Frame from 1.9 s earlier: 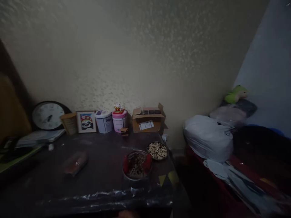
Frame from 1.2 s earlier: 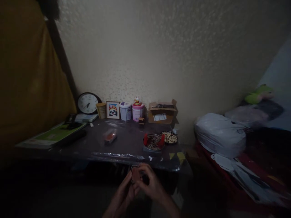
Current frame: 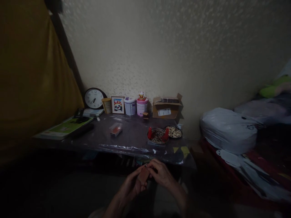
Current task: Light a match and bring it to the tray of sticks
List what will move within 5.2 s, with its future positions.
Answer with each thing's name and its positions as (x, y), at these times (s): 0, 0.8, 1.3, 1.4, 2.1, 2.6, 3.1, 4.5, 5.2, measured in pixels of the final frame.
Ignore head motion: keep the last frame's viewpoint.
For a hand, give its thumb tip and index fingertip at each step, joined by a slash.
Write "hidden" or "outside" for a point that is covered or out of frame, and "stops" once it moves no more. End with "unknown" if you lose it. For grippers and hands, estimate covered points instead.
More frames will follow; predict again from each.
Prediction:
small orange-brown matchbox: (144, 175) (142, 178) (142, 180) (142, 181) (143, 182) (142, 177) (140, 173) (137, 175) (141, 169)
left hand: (141, 170)/(147, 166) (142, 172)/(148, 169) (142, 174)/(149, 172) (142, 173)/(148, 173) (143, 176)/(150, 173) (141, 171)/(147, 169) (139, 167)/(144, 165) (137, 164)/(139, 170) (138, 166)/(142, 164)
right hand: (150, 168)/(147, 170) (150, 174)/(145, 174) (150, 176)/(146, 175) (150, 176)/(145, 175) (150, 176)/(150, 176) (152, 169)/(150, 171) (150, 166)/(149, 165) (152, 161)/(152, 163) (154, 158)/(153, 158)

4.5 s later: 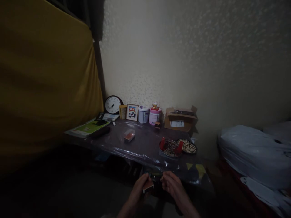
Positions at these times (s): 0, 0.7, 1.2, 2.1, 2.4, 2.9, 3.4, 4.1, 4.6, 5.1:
small orange-brown matchbox: (148, 187) (152, 181) (155, 180) (154, 179) (155, 180) (155, 179) (157, 170) (133, 182) stops
wooden matchstick: hidden hidden hidden hidden hidden hidden hidden (180, 158) (176, 155) (173, 150)
left hand: (149, 174)/(150, 181) (149, 177)/(153, 176) (151, 179)/(153, 176) (152, 179)/(152, 178) (152, 179)/(152, 178) (152, 177)/(153, 178) (154, 171)/(156, 172) (130, 183)/(133, 180) (129, 186)/(133, 183) (129, 186)/(131, 184)
right hand: (164, 174)/(164, 176) (167, 172)/(165, 172) (162, 173)/(162, 175) (160, 175)/(159, 178) (160, 175)/(159, 179) (161, 175)/(160, 178) (169, 174)/(165, 173) (186, 162)/(183, 164) (181, 158)/(179, 158) (177, 153)/(175, 153)

